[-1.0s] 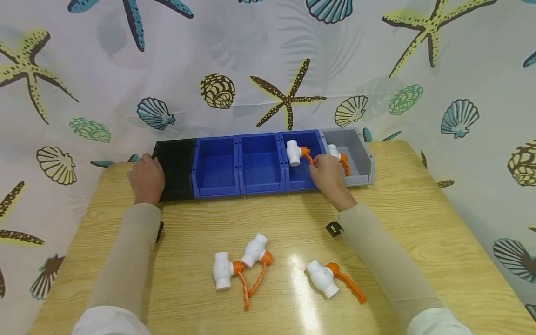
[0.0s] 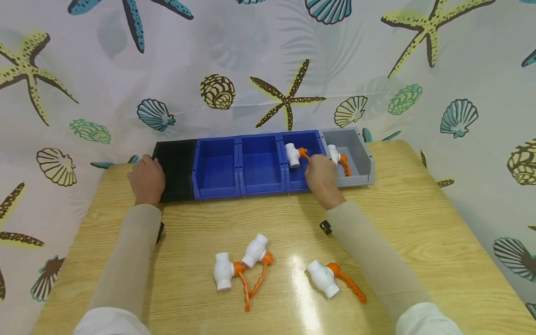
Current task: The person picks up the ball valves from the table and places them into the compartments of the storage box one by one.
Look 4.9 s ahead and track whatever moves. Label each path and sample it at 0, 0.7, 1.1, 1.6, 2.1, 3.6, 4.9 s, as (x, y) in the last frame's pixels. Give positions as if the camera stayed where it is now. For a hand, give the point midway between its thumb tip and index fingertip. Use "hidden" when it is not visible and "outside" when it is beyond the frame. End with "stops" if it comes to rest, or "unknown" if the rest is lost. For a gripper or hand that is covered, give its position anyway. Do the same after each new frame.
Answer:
right hand: (311, 167) (309, 169) (309, 170) (306, 172) (307, 170) (358, 271) (350, 282)

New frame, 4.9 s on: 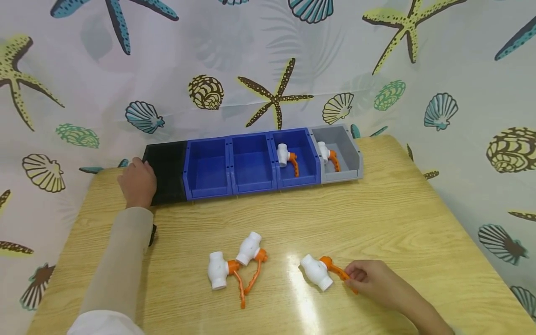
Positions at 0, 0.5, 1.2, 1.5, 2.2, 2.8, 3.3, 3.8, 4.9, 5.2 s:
white ball valve with orange handle: (322, 271) (322, 271) (318, 268) (318, 266) (314, 255) (304, 238) (294, 224) (282, 209) (264, 183) (260, 179)
right hand: (341, 275) (340, 273) (337, 273) (336, 271) (333, 262) (322, 246) (313, 234) (301, 219) (281, 194) (277, 190)

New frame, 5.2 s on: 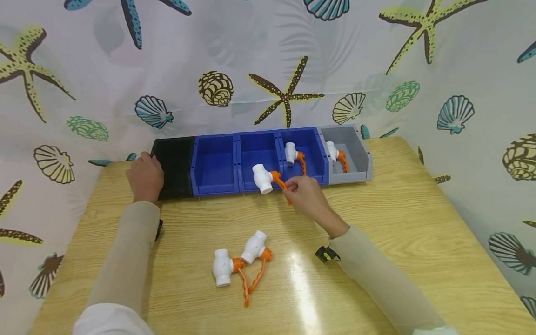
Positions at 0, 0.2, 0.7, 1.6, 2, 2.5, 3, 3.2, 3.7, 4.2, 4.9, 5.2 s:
white ball valve with orange handle: (267, 178) (265, 177) (263, 174) (257, 166) (255, 162) stops
right hand: (284, 190) (282, 189) (279, 185) (274, 177) (272, 175) (271, 171) (265, 169) (263, 170) (265, 169) (262, 170) (265, 179) (272, 193)

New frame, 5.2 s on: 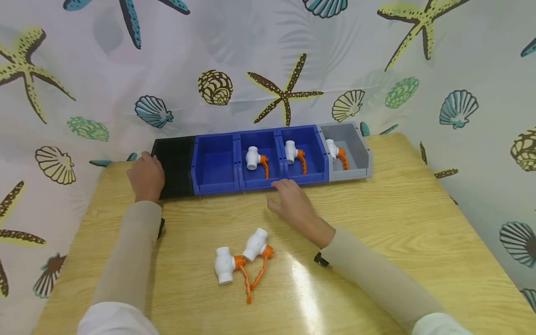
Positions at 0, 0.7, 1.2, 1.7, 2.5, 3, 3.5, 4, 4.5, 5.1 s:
right hand: (272, 191) (288, 227) (294, 251) (284, 270) (274, 263) (272, 257) (272, 253) (274, 243) stops

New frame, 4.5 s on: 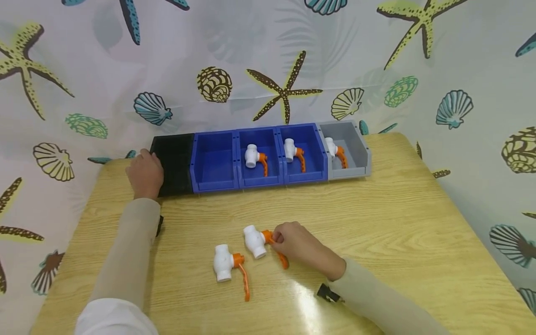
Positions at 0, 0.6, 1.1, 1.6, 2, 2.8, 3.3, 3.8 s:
white ball valve with orange handle: (259, 240) (259, 239) (258, 235) (252, 221) (246, 205) (232, 186) (224, 177) (219, 171)
right hand: (274, 241) (274, 239) (275, 236) (267, 225) (261, 211) (246, 193) (238, 184) (234, 178)

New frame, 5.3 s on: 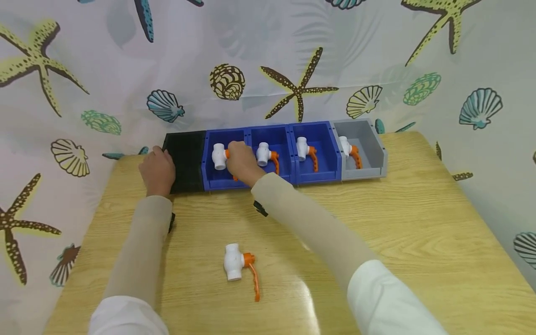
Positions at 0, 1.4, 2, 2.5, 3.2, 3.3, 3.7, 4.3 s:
right hand: (234, 160) (226, 166) (259, 166) (329, 162) (388, 146) (388, 144) (378, 137) (374, 138)

